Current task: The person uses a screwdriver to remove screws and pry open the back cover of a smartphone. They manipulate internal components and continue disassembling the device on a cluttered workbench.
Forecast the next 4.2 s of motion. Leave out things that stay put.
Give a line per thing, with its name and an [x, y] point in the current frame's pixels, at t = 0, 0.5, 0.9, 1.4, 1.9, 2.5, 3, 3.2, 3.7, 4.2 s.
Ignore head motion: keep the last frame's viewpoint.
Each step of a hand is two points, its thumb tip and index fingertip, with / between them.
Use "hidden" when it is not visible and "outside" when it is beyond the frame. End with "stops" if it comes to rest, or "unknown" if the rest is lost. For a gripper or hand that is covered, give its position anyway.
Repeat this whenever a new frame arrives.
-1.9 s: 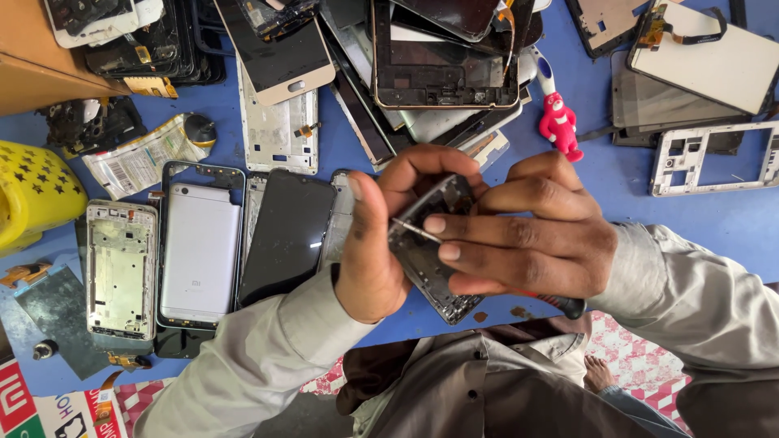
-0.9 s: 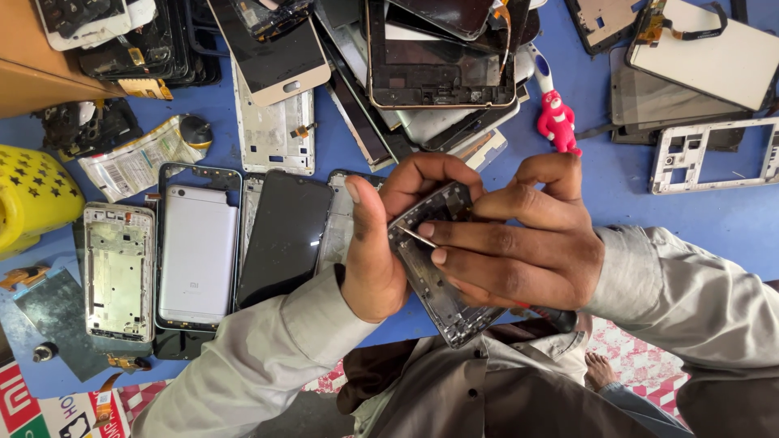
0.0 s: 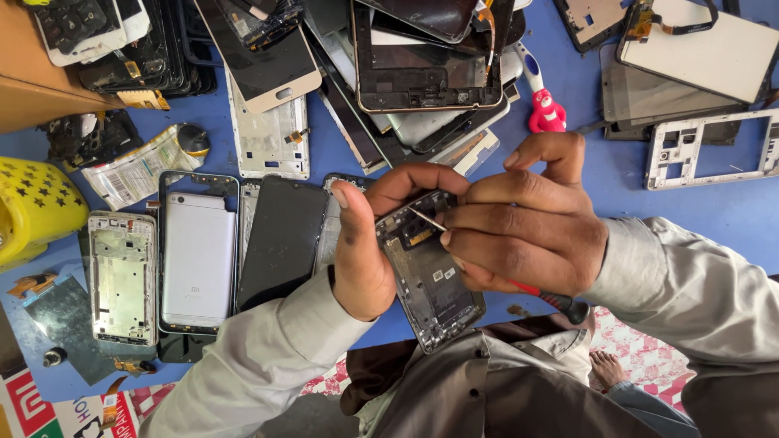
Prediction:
dark gray phone back cover: [430, 273] [428, 283] [427, 286] [432, 285] [434, 287] [438, 293] [437, 293] [432, 287] [433, 296] [436, 299]
red and black screwdriver: [502, 273] [493, 280] [489, 282] [494, 284] [494, 294] [494, 299] [501, 297] [506, 289] [502, 298] [504, 301]
small camera lens cover: [415, 230] [418, 241] hidden hidden hidden hidden [426, 247] [421, 240] [421, 253] hidden
left hand: [327, 186]/[455, 195] [333, 182]/[464, 206] [340, 179]/[467, 205] [344, 182]/[469, 203] [350, 183]/[476, 201] [356, 189]/[480, 204] [352, 194]/[476, 211] [337, 194]/[468, 206] [343, 193]/[477, 221] [361, 204]/[481, 223]
right hand: [449, 242]/[459, 242] [429, 284]/[454, 263] [429, 294]/[448, 273] [429, 276]/[445, 258] [430, 292]/[440, 264] [428, 284]/[438, 263] [441, 258]/[448, 251] [446, 248]/[455, 242] [435, 285]/[452, 267] [435, 286]/[452, 274]

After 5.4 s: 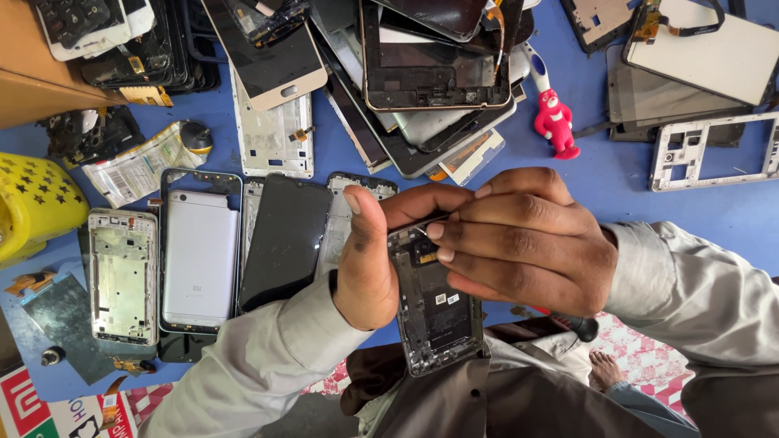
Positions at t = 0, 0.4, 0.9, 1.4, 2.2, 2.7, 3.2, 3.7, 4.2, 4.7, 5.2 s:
dark gray phone back cover: [435, 296] [439, 302] [436, 300] [439, 305] [444, 303] [435, 298] [430, 286] [410, 260] [404, 235] [422, 232] [424, 218]
red and black screwdriver: [509, 288] [509, 282] [510, 278] [513, 287] [507, 275] [517, 278] [543, 245] [502, 192] [475, 235] [473, 243] [474, 251]
small camera lens cover: [425, 251] [423, 257] hidden hidden hidden [439, 252] [426, 234] [398, 217] [380, 206] [401, 201] [402, 189]
left hand: [344, 193]/[473, 210] [357, 199]/[475, 218] [346, 186]/[473, 220] [356, 207]/[478, 224] [370, 180]/[490, 204] [358, 177]/[479, 247] [321, 173]/[470, 211] [275, 174]/[439, 189] [263, 196]/[416, 168] [295, 203]/[424, 164] [299, 188]/[409, 157]
right hand: [444, 269]/[448, 252] [441, 281]/[442, 265] [441, 274]/[442, 257] [441, 286]/[439, 269] [436, 283]/[433, 262] [454, 301]/[464, 277] [487, 288]/[479, 217] [524, 217]/[486, 163] [463, 253]/[456, 219] [458, 268]/[445, 233] [498, 326]/[437, 254]

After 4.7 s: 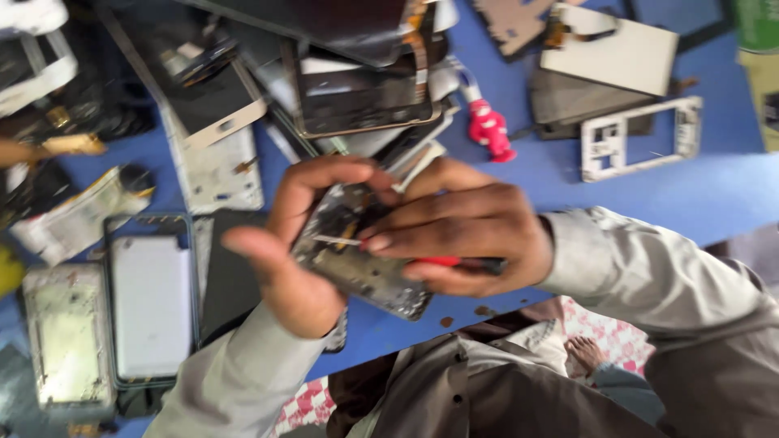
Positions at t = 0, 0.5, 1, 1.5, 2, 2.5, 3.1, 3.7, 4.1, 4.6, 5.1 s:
dark gray phone back cover: [363, 251] [365, 237] [358, 241] [348, 248] [355, 259] [352, 260] [354, 265] [354, 263] [351, 266] [341, 257] [347, 261]
red and black screwdriver: [414, 254] [413, 262] [402, 253] [406, 237] [408, 270] [404, 269] [411, 241] [411, 235] [416, 230] [420, 210] [421, 196]
small camera lens cover: [338, 224] [340, 212] [333, 214] [324, 230] [341, 241] [338, 242] [333, 244] [332, 240] [328, 243] [313, 231] [327, 240]
left hand: [226, 243]/[359, 184] [229, 227]/[345, 179] [208, 214]/[339, 170] [196, 254]/[347, 190] [232, 271]/[376, 219] [233, 274]/[371, 221] [215, 266]/[364, 222] [217, 253]/[360, 215] [204, 259]/[353, 223] [184, 224]/[333, 214] [221, 230]/[360, 182]
right hand: [405, 280]/[385, 248] [446, 330]/[377, 271] [460, 327]/[367, 258] [404, 233]/[364, 228] [394, 272]/[363, 266] [388, 279]/[362, 265] [400, 238]/[369, 233] [398, 228]/[367, 226] [397, 222]/[372, 218] [411, 206]/[400, 185] [416, 185]/[398, 163]

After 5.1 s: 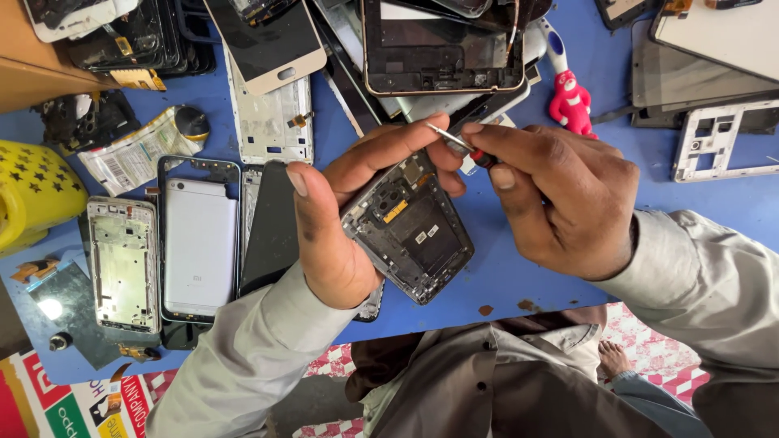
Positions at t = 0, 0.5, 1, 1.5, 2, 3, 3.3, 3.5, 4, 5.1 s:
dark gray phone back cover: [409, 227] [412, 219] [407, 222] [401, 224] [398, 224] [391, 217] [394, 208] [410, 205] [445, 254] [432, 194]
red and black screwdriver: [502, 168] [502, 166] [501, 163] [514, 141] hidden hidden [513, 201] [527, 190] [580, 182] [523, 181]
small camera lens cover: [391, 201] [389, 193] [384, 194] [379, 194] [373, 194] [365, 189] [357, 188] [363, 199] hidden [400, 159]
left hand: [285, 173]/[433, 142] [268, 170]/[422, 143] [266, 164]/[420, 140] [244, 166]/[404, 105] [235, 160]/[404, 108] [223, 168]/[397, 133] [222, 180]/[396, 126] [237, 216]/[420, 126] [358, 278]/[490, 240] [445, 213]/[434, 75]
right hand: [497, 154]/[482, 125] [506, 154]/[487, 132] [502, 150]/[480, 127] [497, 147]/[506, 117] [501, 121]/[500, 104] [471, 218]/[480, 171] [454, 199]/[463, 180] [463, 180]/[481, 169] [488, 233]/[516, 200] [461, 190]/[473, 164]

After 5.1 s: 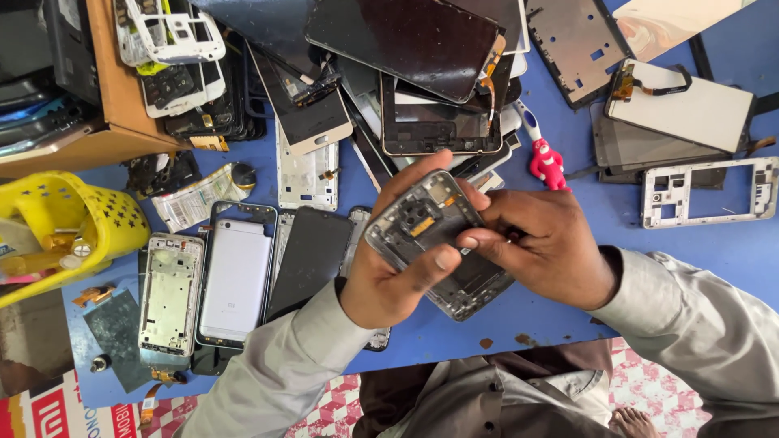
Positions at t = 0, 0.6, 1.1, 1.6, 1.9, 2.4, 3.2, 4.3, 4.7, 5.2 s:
dark gray phone back cover: [441, 245] [412, 239] [412, 245] [428, 272] [444, 292] [453, 291] [450, 284] [451, 272] [449, 271] [427, 256]
red and black screwdriver: [515, 236] [519, 216] [523, 195] [520, 248] [509, 276] [507, 268] [522, 275] [517, 264] [519, 274] [505, 339]
small camera lens cover: [416, 217] [389, 204] [393, 210] [428, 228] hidden hidden [455, 241] [454, 244] [455, 252] [450, 288]
left hand: [451, 256]/[441, 157] [426, 241]/[406, 158] [400, 253]/[413, 162] [330, 240]/[465, 179] [394, 270]/[493, 211] [427, 261]/[492, 209] [410, 232]/[485, 204] [415, 252]/[480, 195] [419, 245]/[482, 196] [357, 209]/[456, 170]
right hand: [465, 243]/[474, 222] [515, 184]/[502, 139] [497, 200]/[517, 139] [463, 237]/[477, 203] [452, 268]/[469, 249] [464, 253]/[480, 241] [466, 255]/[482, 246] [454, 269]/[475, 233] [460, 264]/[481, 248] [474, 312]/[471, 301]

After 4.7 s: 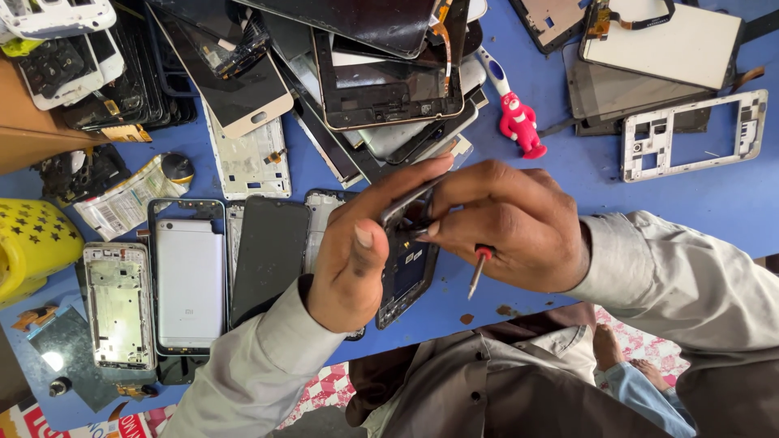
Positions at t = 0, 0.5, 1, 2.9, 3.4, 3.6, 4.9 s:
dark gray phone back cover: [407, 254] [379, 241] [373, 246] [391, 232] [350, 204] [365, 226] [373, 245]
red and black screwdriver: [486, 248] [474, 323] [518, 210] hidden hidden [443, 209] [433, 264]
small camera lens cover: [414, 231] [411, 273] [438, 207] hidden hidden hidden hidden
left hand: [358, 233]/[440, 164] [282, 197]/[408, 136] [263, 208]/[397, 135] [270, 200]/[397, 121] [229, 183]/[343, 89] [253, 199]/[378, 123] [243, 187]/[399, 155]
right hand: [422, 243]/[441, 224] [439, 295]/[434, 285] [451, 202]/[460, 176] outside [401, 178]/[364, 138] [402, 203]/[371, 199] [415, 272]/[378, 272]

